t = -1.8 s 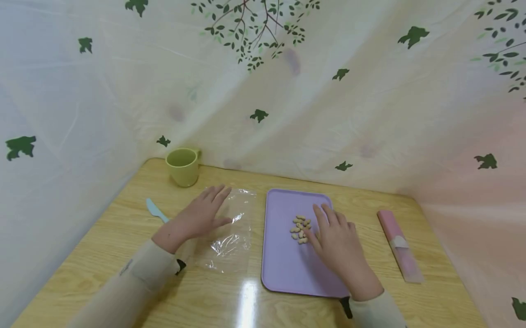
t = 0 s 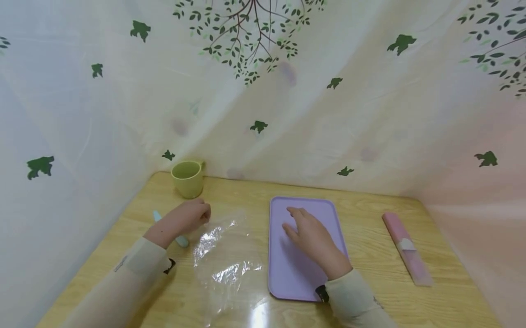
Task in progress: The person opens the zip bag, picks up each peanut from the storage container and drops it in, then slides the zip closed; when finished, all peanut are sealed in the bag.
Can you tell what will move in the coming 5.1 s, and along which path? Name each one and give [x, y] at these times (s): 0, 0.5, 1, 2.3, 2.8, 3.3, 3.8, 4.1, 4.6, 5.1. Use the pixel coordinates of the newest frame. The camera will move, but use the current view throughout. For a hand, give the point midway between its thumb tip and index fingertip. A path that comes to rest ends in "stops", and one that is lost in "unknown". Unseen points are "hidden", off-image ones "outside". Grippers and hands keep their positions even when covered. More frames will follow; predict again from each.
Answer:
clear plastic zip bag: [228, 266] [234, 288] [237, 286] [247, 283] [246, 283] [243, 281] [250, 271] [250, 262] [245, 258] [234, 250]
left hand: [210, 219] [231, 228] [247, 225] [263, 236] [262, 233] [261, 235] [259, 244] [254, 245] [245, 235] [252, 218]
right hand: [287, 217] [271, 222] [264, 235] [269, 242] [273, 236] [274, 232] [287, 220] [294, 216] [290, 220] [274, 228]

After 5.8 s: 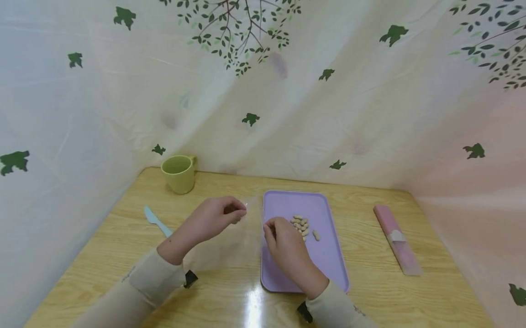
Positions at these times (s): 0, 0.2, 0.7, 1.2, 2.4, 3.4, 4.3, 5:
peanut in shell: [316, 235] [316, 235] [316, 235] [316, 235] [312, 232] [266, 224] hidden hidden
right hand: [266, 227] [266, 230] [286, 222] [318, 226] [314, 234] [267, 223] [275, 219] [311, 210]

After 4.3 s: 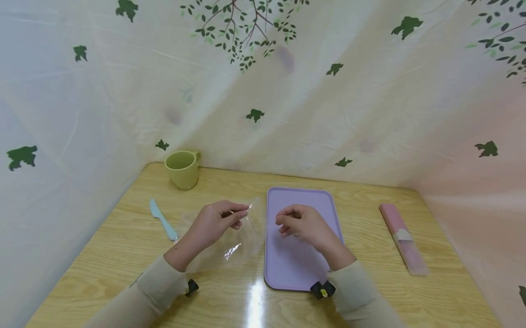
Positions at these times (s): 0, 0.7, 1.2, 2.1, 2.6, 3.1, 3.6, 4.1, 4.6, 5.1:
peanut in shell: [308, 220] [308, 220] [308, 220] [307, 218] [308, 216] [303, 212] [281, 220] [269, 225] hidden hidden
right hand: [279, 218] [316, 209] [312, 216] [308, 219] [311, 214] [306, 209] [284, 216] [272, 223] [273, 220] [294, 204]

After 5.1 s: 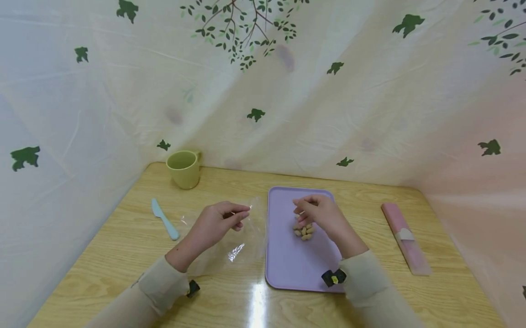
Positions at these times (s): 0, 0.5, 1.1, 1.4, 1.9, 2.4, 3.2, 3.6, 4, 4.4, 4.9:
peanut in shell: [302, 213] [302, 213] [302, 213] [302, 214] [301, 214] [303, 211] [268, 222] [263, 230] hidden hidden hidden
right hand: [295, 204] [309, 198] [306, 212] [304, 215] [304, 217] [305, 213] [272, 224] [266, 230] [273, 224] [295, 212] [312, 217]

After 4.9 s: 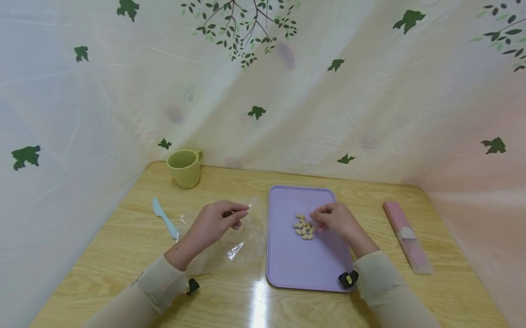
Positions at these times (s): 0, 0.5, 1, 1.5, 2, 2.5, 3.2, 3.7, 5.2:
peanut in shell: [311, 231] [311, 231] [311, 230] [310, 225] [292, 219] [272, 222] hidden hidden hidden
right hand: [313, 216] [314, 230] [313, 232] [315, 226] [293, 219] [273, 222] [270, 224] [286, 213] [303, 217]

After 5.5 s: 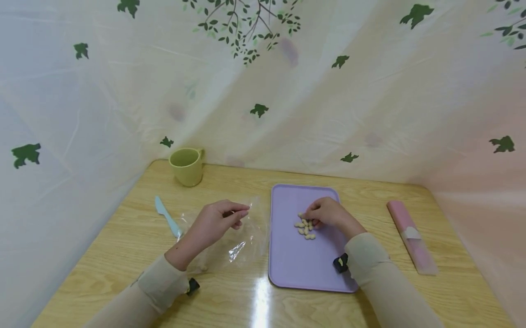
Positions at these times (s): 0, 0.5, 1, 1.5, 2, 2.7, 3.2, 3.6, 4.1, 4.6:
peanut in shell: [302, 216] [302, 217] [299, 207] [270, 220] [265, 226] hidden hidden hidden hidden hidden
right hand: [305, 218] [305, 219] [301, 209] [272, 222] [267, 226] [284, 212] [303, 205] [310, 218] [310, 227] [309, 228]

